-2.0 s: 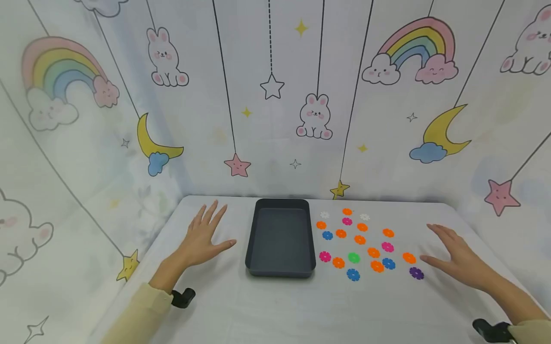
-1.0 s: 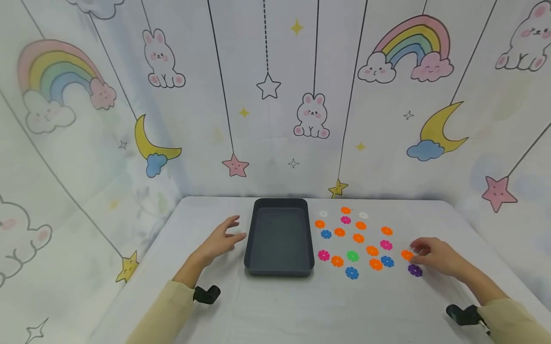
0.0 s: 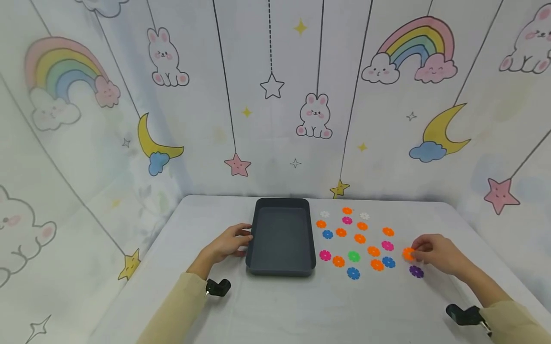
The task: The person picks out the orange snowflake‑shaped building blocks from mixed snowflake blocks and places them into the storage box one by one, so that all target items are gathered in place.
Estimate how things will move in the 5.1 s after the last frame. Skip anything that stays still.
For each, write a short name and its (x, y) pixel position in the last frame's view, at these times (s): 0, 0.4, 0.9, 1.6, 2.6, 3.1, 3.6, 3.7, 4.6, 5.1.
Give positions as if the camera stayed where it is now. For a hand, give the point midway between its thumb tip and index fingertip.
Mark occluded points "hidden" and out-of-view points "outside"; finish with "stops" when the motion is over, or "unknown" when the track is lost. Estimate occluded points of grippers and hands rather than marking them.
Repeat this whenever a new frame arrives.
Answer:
orange snowflake block: (409, 254) (397, 247) (374, 240) (346, 238) (301, 239) (281, 245) (266, 251) (264, 252) (259, 257) (259, 257)
right hand: (414, 254) (401, 247) (378, 240) (350, 238) (306, 239) (285, 244) (270, 250) (268, 252) (263, 257) (280, 256)

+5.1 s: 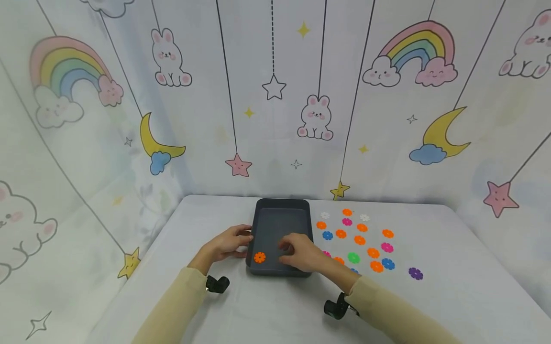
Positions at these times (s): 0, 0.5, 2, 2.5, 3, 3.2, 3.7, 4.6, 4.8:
orange snowflake block: (387, 233) (387, 233) (387, 233) (388, 233) (389, 234) (390, 234) (381, 228) (343, 227) (334, 230)
right hand: (280, 256) (314, 255) (395, 231) (394, 235) (398, 234) (398, 234) (388, 229) (349, 228) (340, 229)

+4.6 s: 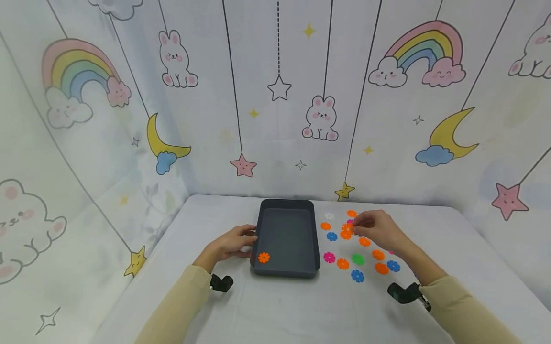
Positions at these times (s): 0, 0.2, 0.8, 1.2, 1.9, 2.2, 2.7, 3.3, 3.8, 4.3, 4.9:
orange snowflake block: (348, 228) (339, 231) (308, 241) (293, 244) (278, 245) stops
right hand: (354, 229) (345, 231) (313, 240) (297, 243) (282, 244) (282, 245) (282, 245) (296, 242) (324, 231) (353, 207) (355, 213)

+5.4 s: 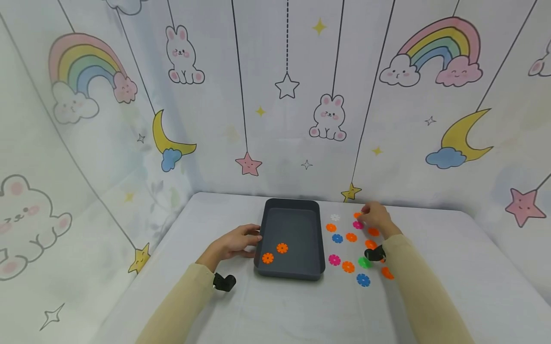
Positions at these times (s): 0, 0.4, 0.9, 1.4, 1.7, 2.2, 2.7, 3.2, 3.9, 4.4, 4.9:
orange snowflake block: (358, 215) (359, 215) (357, 212) (349, 218) (340, 224) (324, 235) (308, 248) (293, 259) stops
right hand: (364, 216) (364, 216) (362, 211) (353, 217) (345, 224) (329, 236) (312, 247) (296, 258) (291, 260) (298, 255) (332, 250)

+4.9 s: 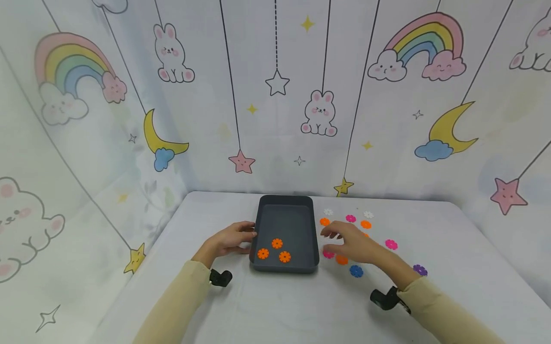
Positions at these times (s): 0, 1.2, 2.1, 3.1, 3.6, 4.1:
orange snowflake block: (366, 225) (366, 225) (367, 224) (359, 223) (338, 228) (312, 234)
right hand: (325, 244) (370, 220) (371, 226) (364, 223) (344, 227) (316, 234)

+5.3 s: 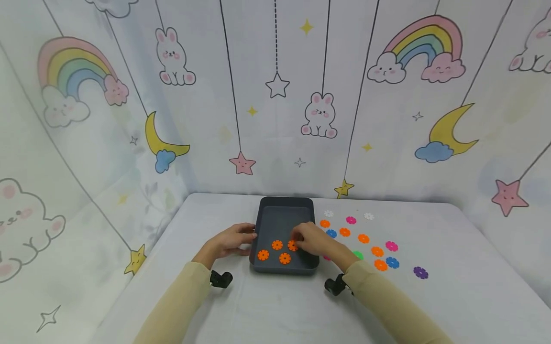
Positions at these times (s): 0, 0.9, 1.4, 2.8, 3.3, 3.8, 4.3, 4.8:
orange snowflake block: (377, 251) (377, 251) (377, 251) (378, 251) (378, 251) (356, 239) (313, 228) (293, 227)
right hand: (294, 243) (317, 243) (359, 241) (381, 253) (382, 251) (360, 240) (318, 228) (296, 226)

